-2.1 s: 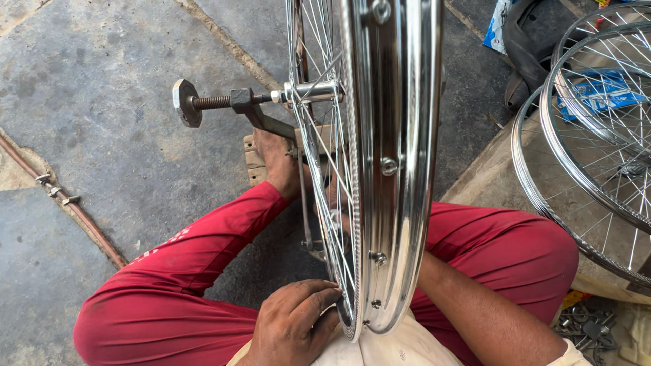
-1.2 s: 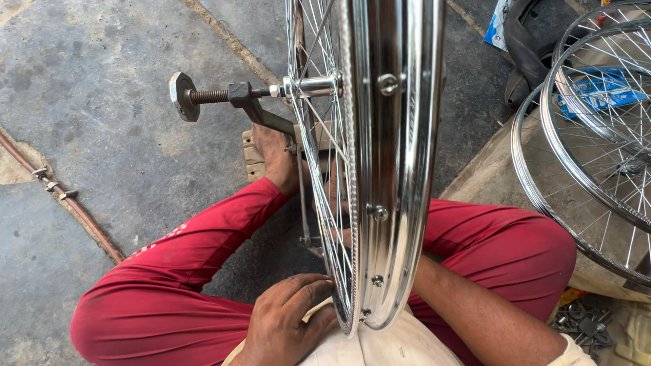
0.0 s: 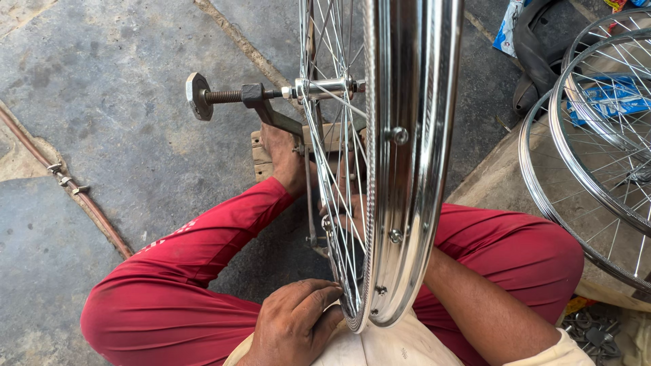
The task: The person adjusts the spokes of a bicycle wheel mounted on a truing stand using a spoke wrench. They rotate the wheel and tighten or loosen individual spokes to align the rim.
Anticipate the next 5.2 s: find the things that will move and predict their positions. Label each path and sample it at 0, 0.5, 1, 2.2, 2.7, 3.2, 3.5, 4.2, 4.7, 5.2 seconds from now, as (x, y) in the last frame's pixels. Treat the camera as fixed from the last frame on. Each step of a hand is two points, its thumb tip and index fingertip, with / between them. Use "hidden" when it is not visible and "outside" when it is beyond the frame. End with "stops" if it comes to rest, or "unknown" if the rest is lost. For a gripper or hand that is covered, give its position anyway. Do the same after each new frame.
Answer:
chrome spoked bicycle wheel: (374, 142) (380, 146) (378, 146) (371, 144) (391, 94) (375, 86) (370, 85) (368, 83) (348, 69) (350, 69)
small metal spoke wrench: (327, 223) (330, 223) (327, 224) (325, 222) (319, 222) (300, 215) (294, 214) (277, 212) (281, 210) (280, 206)
left hand: (342, 316)/(336, 294) (344, 318)/(338, 294) (342, 315)/(335, 295) (337, 315)/(335, 288) (229, 100)/(250, 100) (210, 89)/(230, 100) (203, 86)/(224, 97) (226, 70)/(214, 84) (177, 84)/(208, 93) (194, 74)/(200, 95)
right hand: (343, 227)/(335, 220) (324, 222)/(316, 214) (311, 215)/(304, 206) (321, 217)/(311, 209) (307, 219)/(304, 202) (288, 210)/(288, 194) (281, 208)/(285, 190) (257, 200)/(256, 183) (269, 208)/(272, 195) (275, 204)/(277, 190)

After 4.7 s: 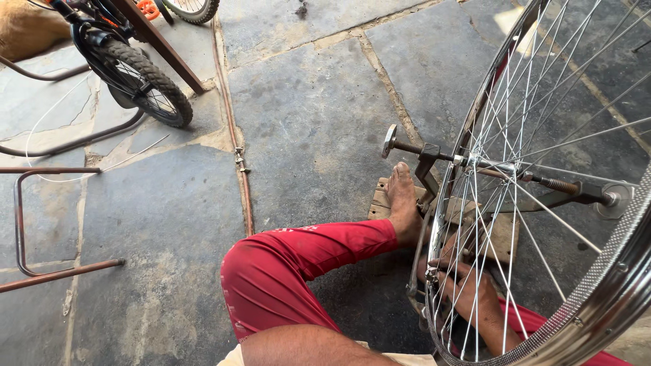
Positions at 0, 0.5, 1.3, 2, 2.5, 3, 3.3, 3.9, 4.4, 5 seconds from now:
chrome spoked bicycle wheel: (534, 183) (536, 183) (545, 179) (527, 169) (520, 175) (515, 170) stops
left hand: (400, 155)/(403, 163) (415, 153)/(396, 162) (402, 263)/(409, 248) (398, 292)/(400, 270) (429, 255)/(449, 271) (430, 225)/(438, 241) (432, 195)/(440, 212) (431, 191)/(438, 208) (408, 242)/(415, 259) (402, 259)/(412, 276)
right hand: (423, 269)/(425, 258) (427, 267)/(429, 256) (427, 263)/(427, 251) (476, 234)/(472, 227) (587, 123)/(584, 83) (460, 263)/(479, 232) (456, 279)/(467, 259) (453, 291)/(456, 277) (453, 294)/(449, 287) (449, 300)/(449, 295)

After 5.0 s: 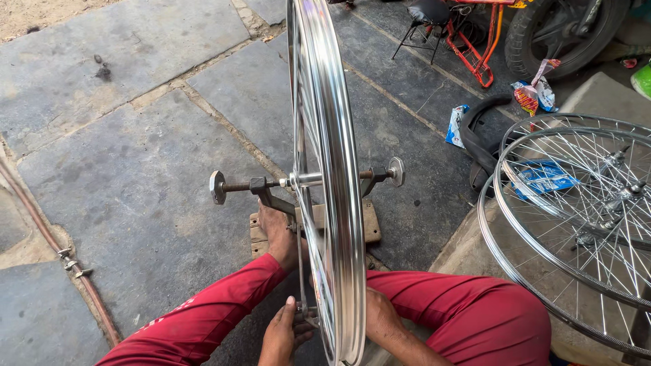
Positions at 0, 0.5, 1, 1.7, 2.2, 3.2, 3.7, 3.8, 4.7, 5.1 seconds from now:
chrome spoked bicycle wheel: (329, 179) (329, 179) (329, 179) (329, 179) (329, 179) (339, 215) (338, 217) (338, 218) (339, 221) (342, 222)
left hand: (293, 285)/(310, 294) (291, 302)/(292, 297) (300, 295)/(300, 305) (301, 298)/(301, 295) (295, 312)/(290, 306) (321, 356)/(320, 335) stops
right hand: (344, 299)/(343, 295) (344, 302)/(346, 299) (340, 294)/(338, 291) (344, 288)/(332, 298) (338, 294)/(326, 300) (328, 319)/(322, 327) (333, 305)/(323, 316) (332, 307)/(324, 317) (354, 271)/(343, 275) (339, 275)/(327, 272)

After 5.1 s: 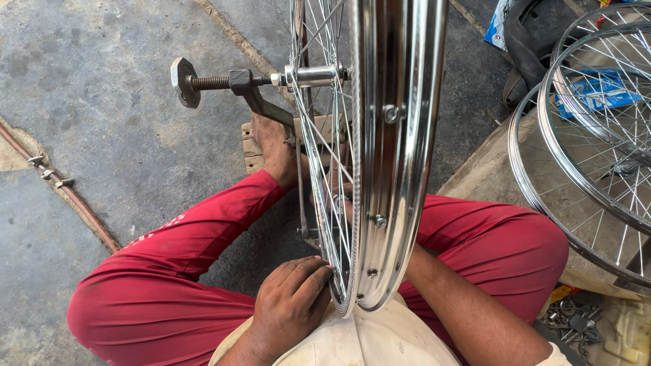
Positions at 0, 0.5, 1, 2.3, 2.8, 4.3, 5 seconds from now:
small metal spoke wrench: (338, 201) (331, 211) (328, 214) hidden (328, 213) hidden hidden
left hand: (330, 286)/(328, 268) (331, 287)/(327, 271) (330, 287)/(327, 271) (330, 293)/(326, 273) (327, 288)/(327, 271) (325, 294)/(324, 274) (342, 310)/(325, 286)
right hand: (348, 200)/(334, 196) (336, 213)/(334, 198) (329, 207)/(324, 198) (327, 200)/(322, 191) (328, 202)/(321, 193) stops

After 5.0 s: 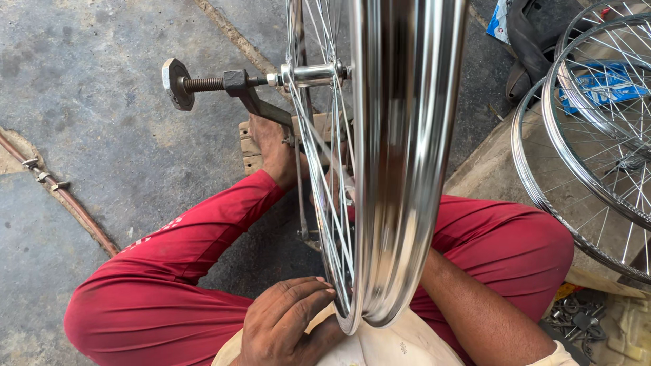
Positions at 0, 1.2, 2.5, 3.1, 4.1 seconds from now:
left hand: (346, 319)/(328, 295) (331, 297)/(327, 278) (332, 303)/(330, 283) stops

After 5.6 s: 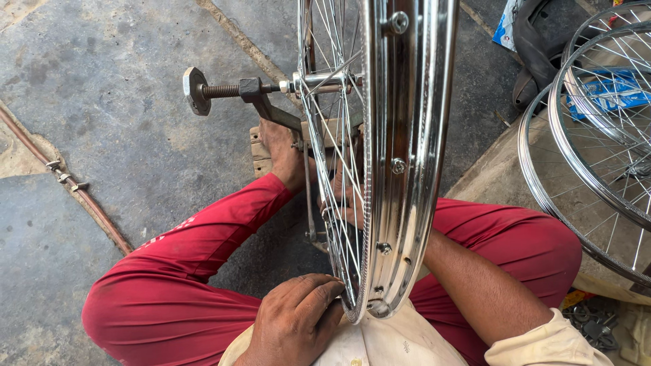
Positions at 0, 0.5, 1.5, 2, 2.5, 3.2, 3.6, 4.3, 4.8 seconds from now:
small metal spoke wrench: (329, 213) hidden hidden hidden hidden (339, 213) (335, 218) (327, 229) (328, 233)
left hand: (340, 307)/(337, 287) (346, 319)/(339, 299) (337, 296)/(334, 273) (339, 295)/(335, 277) (347, 317)/(333, 290) (339, 301)/(334, 283) stops
right hand: (338, 212)/(331, 200) (340, 212)/(333, 200) (344, 214)/(338, 202) (344, 215)/(338, 203) (343, 216)/(337, 203) (348, 217)/(346, 206) (347, 236)/(341, 222) (345, 235)/(334, 215) (346, 223)/(330, 217)

